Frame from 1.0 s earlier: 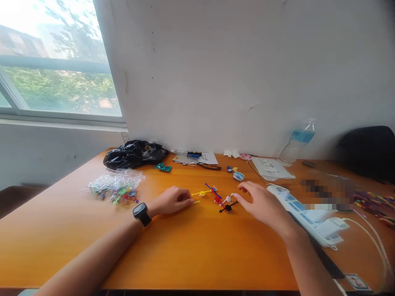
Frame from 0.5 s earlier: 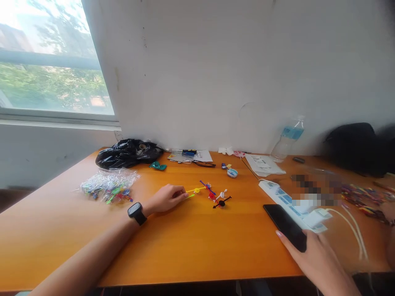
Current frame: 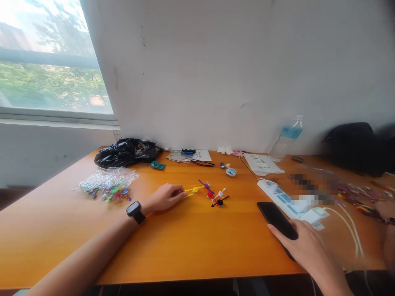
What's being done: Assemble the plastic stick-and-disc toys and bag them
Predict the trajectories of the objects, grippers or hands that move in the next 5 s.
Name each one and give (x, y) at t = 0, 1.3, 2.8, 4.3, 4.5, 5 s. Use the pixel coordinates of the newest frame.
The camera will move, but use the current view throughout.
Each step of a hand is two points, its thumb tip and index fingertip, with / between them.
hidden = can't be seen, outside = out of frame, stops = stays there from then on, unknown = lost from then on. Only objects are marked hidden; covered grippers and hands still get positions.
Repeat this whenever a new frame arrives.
green plastic stick: (187, 196) (188, 195) (179, 198) (162, 186) stops
left hand: (187, 194)/(181, 199) (189, 194)/(182, 199) (187, 190)/(179, 195) (160, 173)/(161, 176) (157, 176)/(161, 176) (165, 173)/(165, 176)
right hand: (272, 223)/(282, 223) (278, 233)/(275, 214) (267, 219)/(271, 205) (162, 183)/(166, 180) (185, 186)/(189, 179) (267, 218)/(282, 203)

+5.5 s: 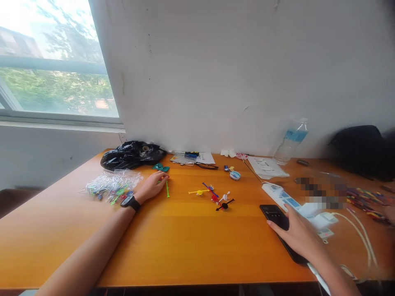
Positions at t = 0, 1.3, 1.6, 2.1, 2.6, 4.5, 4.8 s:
black smartphone: (281, 229) hidden (283, 226) (291, 233) stops
yellow plastic stick: (198, 192) (198, 192) (198, 192) (198, 192) hidden (178, 194) (176, 196)
yellow plastic disc: (199, 192) (199, 192) (199, 192) (199, 192) hidden (162, 189) (160, 187)
left hand: (170, 177)/(170, 179) (170, 178)/(170, 179) (169, 177)/(168, 178) (162, 178)/(167, 177) (164, 181)/(168, 178) (164, 192)/(164, 188) (162, 189)/(165, 182)

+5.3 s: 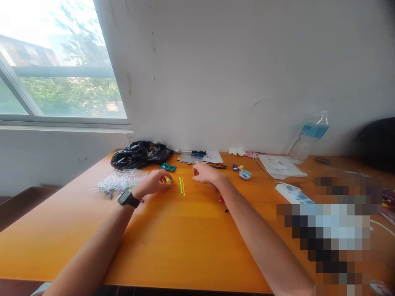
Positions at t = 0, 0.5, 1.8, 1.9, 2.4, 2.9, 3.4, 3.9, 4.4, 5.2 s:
purple plastic stick: (217, 186) (217, 185) (177, 180) (177, 180) (189, 184) (185, 195) stops
purple plastic disc: (219, 186) (219, 184) (175, 176) (175, 177) (176, 189) (163, 187) hidden hidden hidden hidden
red plastic stick: (222, 196) (222, 196) (222, 196) (222, 196) (222, 196) (222, 196) (218, 193) (190, 171) (184, 175) (184, 180)
red plastic disc: (223, 199) (223, 199) (223, 199) (223, 199) (223, 199) (223, 199) (218, 193) (190, 170) (183, 177) (178, 178)
left hand: (171, 186)/(172, 182) (172, 179)/(173, 175) (178, 178)/(177, 175) (178, 180)/(178, 176) (175, 193)/(176, 192) (167, 189)/(167, 188) (172, 184)/(170, 179) (182, 178)/(184, 168) (183, 178)/(184, 178) (182, 181)/(181, 181)
right hand: (196, 181)/(195, 179) (217, 184)/(216, 182) (174, 176)/(176, 171) (174, 178)/(176, 172) (183, 186)/(186, 182) (211, 193)/(213, 184) (220, 199)/(219, 194) (191, 175)/(190, 174) (181, 175)/(184, 174) (181, 179)/(183, 181)

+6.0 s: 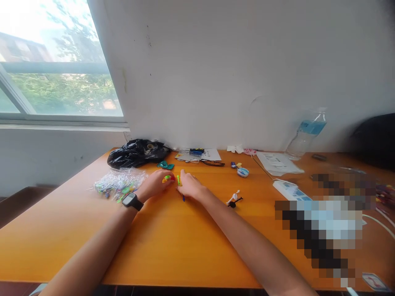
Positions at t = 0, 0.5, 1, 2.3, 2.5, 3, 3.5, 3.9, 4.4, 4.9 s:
white plastic stick: (233, 197) (233, 197) (225, 195) (176, 162) (179, 165) (178, 170) (178, 171) (186, 171) (190, 188) (190, 188)
white plastic disc: (235, 197) (235, 197) (226, 195) (176, 165) (177, 167) (176, 173) (175, 172) (174, 178) (170, 182) (170, 182)
black plastic stick: (235, 202) (235, 202) (235, 202) (235, 202) (235, 202) (235, 202) (235, 202) (235, 202) (235, 202) (212, 185)
black plastic disc: (232, 205) (232, 205) (232, 205) (232, 205) (232, 205) (232, 205) (232, 205) (232, 205) (232, 205) (210, 184)
left hand: (174, 179)/(175, 179) (174, 178)/(176, 178) (175, 177)/(177, 172) (177, 167)/(177, 164) (177, 167)/(178, 165) (179, 170)/(178, 170) (179, 172)/(176, 173) (179, 178)/(178, 178) (174, 179)/(173, 176) (176, 177)/(177, 175)
right hand: (180, 189)/(181, 179) (212, 192)/(209, 184) (230, 197)/(227, 191) (175, 165)/(177, 162) (175, 168)/(178, 165) (178, 174)/(176, 164) (176, 176)/(177, 172) (183, 177)/(184, 174) (225, 207)/(222, 196) (208, 188)/(210, 186)

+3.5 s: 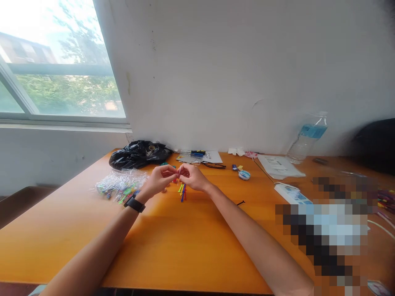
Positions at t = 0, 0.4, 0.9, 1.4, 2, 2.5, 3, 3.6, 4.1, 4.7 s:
white plastic stick: (180, 173) (188, 174) (192, 191) (192, 191) (192, 191) (192, 191) (192, 191) (191, 191) hidden hidden
black plastic stick: (241, 203) (241, 203) (241, 203) (214, 189) (178, 171) (180, 175) (190, 184) (194, 194) hidden hidden
black plastic disc: (234, 208) (234, 208) (234, 208) (212, 188) (177, 172) (179, 177) (173, 187) (168, 190) (170, 189) (171, 189)
left hand: (181, 175)/(178, 176) (180, 181)/(179, 181) (176, 182)/(175, 179) (178, 179)/(178, 178) (181, 174)/(181, 169) (179, 181)/(181, 178) (176, 190)/(177, 190) (172, 192)/(169, 191) (171, 189)/(173, 178) (176, 192)/(172, 172)
right hand: (178, 178)/(179, 175) (185, 180)/(185, 177) (227, 210)/(223, 200) (209, 191)/(212, 189) (177, 172)/(178, 171) (180, 179)/(179, 176) (186, 181)/(188, 180) (185, 190)/(189, 185) (178, 186)/(178, 181) (175, 191)/(178, 178)

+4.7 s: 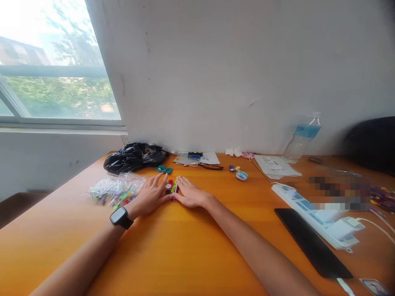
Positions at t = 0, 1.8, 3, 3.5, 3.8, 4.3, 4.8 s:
small clear plastic bag: hidden (136, 181) (203, 182) (173, 131) (171, 150) hidden hidden
red stick-and-disc toy: hidden hidden (196, 174) (197, 192) (196, 189) (210, 192) (192, 159)
bunch of colorful stick-and-disc toys: hidden (130, 190) (210, 199) (210, 199) (209, 195) (218, 205) (219, 206)
left hand: (172, 195)/(169, 175) (139, 191)/(140, 167) unknown
right hand: (172, 194)/(175, 180) (192, 184)/(193, 170) (215, 179)/(210, 183) (206, 192)/(201, 183) (199, 204)/(193, 195) (208, 196)/(212, 199) (192, 161)/(194, 161)

